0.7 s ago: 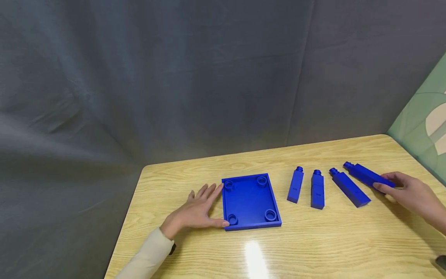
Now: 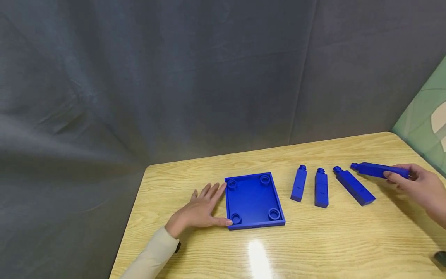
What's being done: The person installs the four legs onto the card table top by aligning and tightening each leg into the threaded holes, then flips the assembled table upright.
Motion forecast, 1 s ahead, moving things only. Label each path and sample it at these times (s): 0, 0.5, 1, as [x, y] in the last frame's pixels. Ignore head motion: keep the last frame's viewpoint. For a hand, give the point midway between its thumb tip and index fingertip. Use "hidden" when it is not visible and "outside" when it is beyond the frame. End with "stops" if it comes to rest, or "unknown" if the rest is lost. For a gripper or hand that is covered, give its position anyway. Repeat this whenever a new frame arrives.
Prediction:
blue square table leg with threaded tip: [380, 170] [386, 167] [372, 155]
right hand: [391, 173] [395, 167] [379, 154]

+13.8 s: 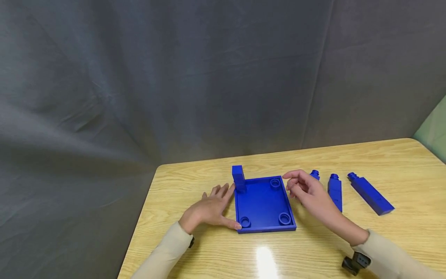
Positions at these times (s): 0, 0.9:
right hand: [292, 181] [361, 188]

